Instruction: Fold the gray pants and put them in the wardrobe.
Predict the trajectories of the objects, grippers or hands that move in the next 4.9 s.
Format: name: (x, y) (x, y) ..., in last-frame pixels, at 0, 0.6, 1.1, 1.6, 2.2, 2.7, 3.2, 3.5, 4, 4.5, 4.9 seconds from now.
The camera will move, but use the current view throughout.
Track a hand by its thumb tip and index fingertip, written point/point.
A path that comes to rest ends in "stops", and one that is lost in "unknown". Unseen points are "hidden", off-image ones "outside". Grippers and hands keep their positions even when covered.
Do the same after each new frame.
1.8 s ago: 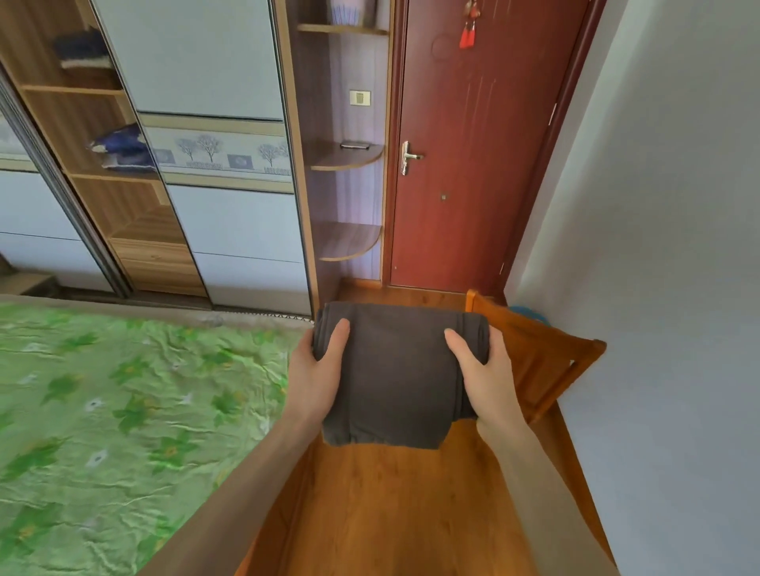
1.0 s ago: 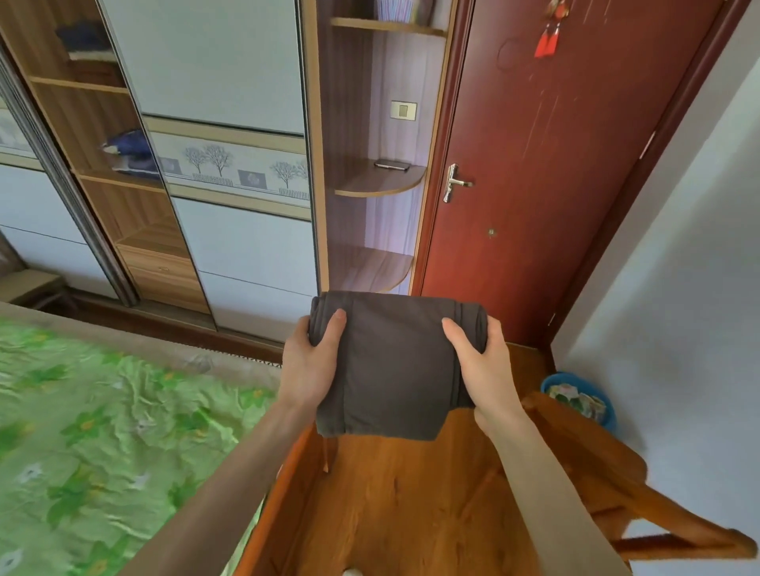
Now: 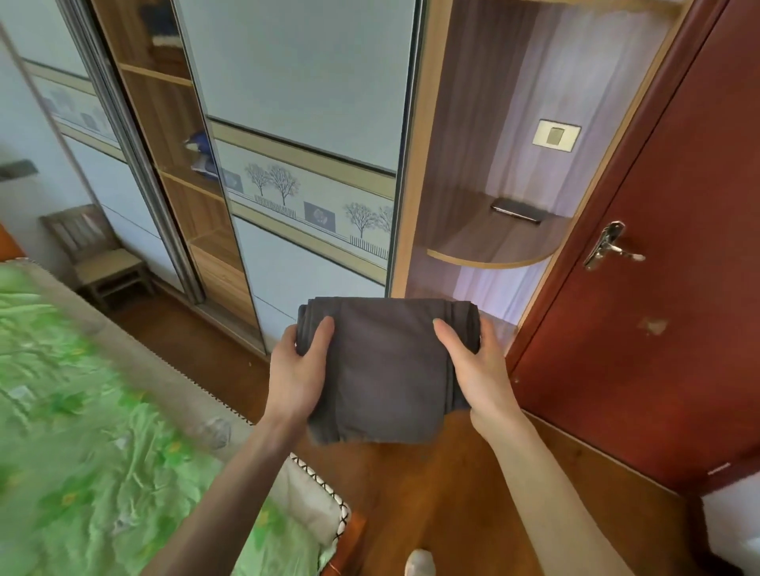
folded gray pants: (384, 368) (346, 283) (286, 245) (214, 209) (154, 183) (121, 157) (136, 145) (140, 137) (132, 126) (129, 77) (149, 35)
left hand: (327, 315)/(326, 327) (307, 241)/(306, 251) (241, 202)/(242, 214) (160, 162)/(161, 173) (96, 139)/(97, 148) (65, 109)/(69, 121) (82, 93)/(82, 104) (87, 84)/(91, 95) (79, 69)/(83, 81) (65, 21)/(60, 18) outside
right hand: (439, 317)/(460, 306) (379, 226)/(385, 219) (310, 184)/(316, 185) (230, 150)/(239, 153) (164, 131)/(173, 130) (132, 108)/(141, 108) (143, 96)/(159, 96) (141, 92)/(158, 93) (127, 81)/(149, 83) (106, 27)/(129, 31) outside

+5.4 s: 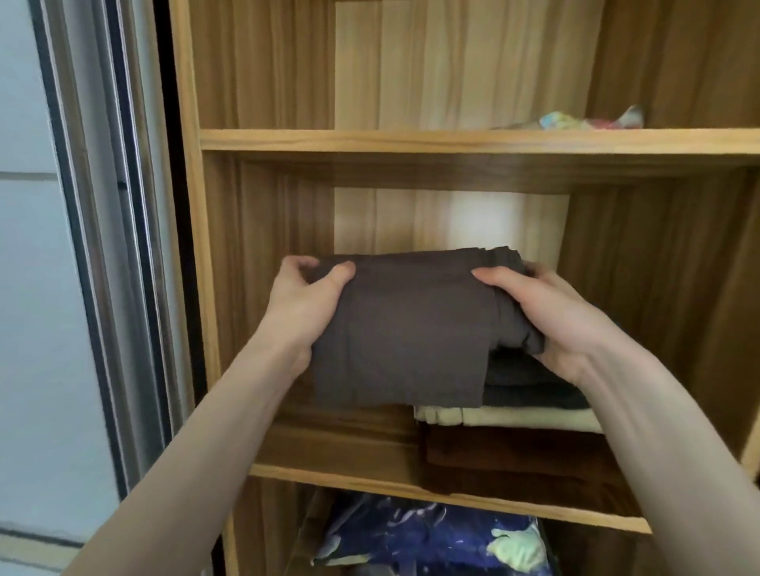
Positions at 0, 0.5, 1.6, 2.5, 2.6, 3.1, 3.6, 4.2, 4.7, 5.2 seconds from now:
folded gray pants: (413, 327) (511, 319) (510, 347) (471, 328) stops
white sliding wardrobe door: (140, 273) (140, 273) (140, 273) (140, 273) (140, 273) (159, 316) (169, 331) (230, 346) (286, 352) (332, 355)
left hand: (350, 255)/(321, 253) (500, 306)/(441, 241) (507, 332)/(480, 288) (188, 334)/(167, 289) (160, 338)/(141, 285) (150, 346)/(133, 288) (181, 380)/(175, 318) (280, 380)/(267, 322) (269, 366)/(242, 310) (338, 380)/(319, 323)
right hand: (470, 269)/(487, 267) (571, 265)/(578, 268) (550, 319)/(543, 291) (247, 356)/(265, 295) (196, 356)/(212, 295) (175, 344)/(171, 302) (223, 354)/(216, 302) (318, 367)/(335, 314) (291, 382)/(310, 320) (366, 392)/(393, 330)

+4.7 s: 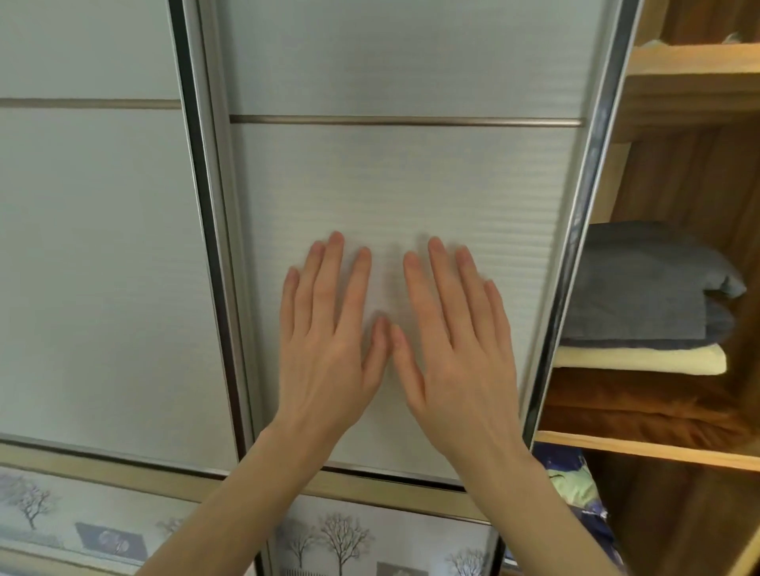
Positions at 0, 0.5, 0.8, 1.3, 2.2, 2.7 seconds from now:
white sliding wardrobe door: (398, 291) (439, 295) (454, 300) (492, 303) (576, 316) (595, 314)
left hand: (372, 307)/(349, 250) (440, 321)/(424, 264) (488, 326)/(477, 268) (512, 336)/(497, 279) (583, 355)/(577, 297) (603, 362)/(599, 303)
right hand: (404, 320)/(428, 257) (469, 332)/(505, 269) (520, 338)/(561, 273) (588, 341)/(632, 278) (722, 351)/outside (745, 347)/outside

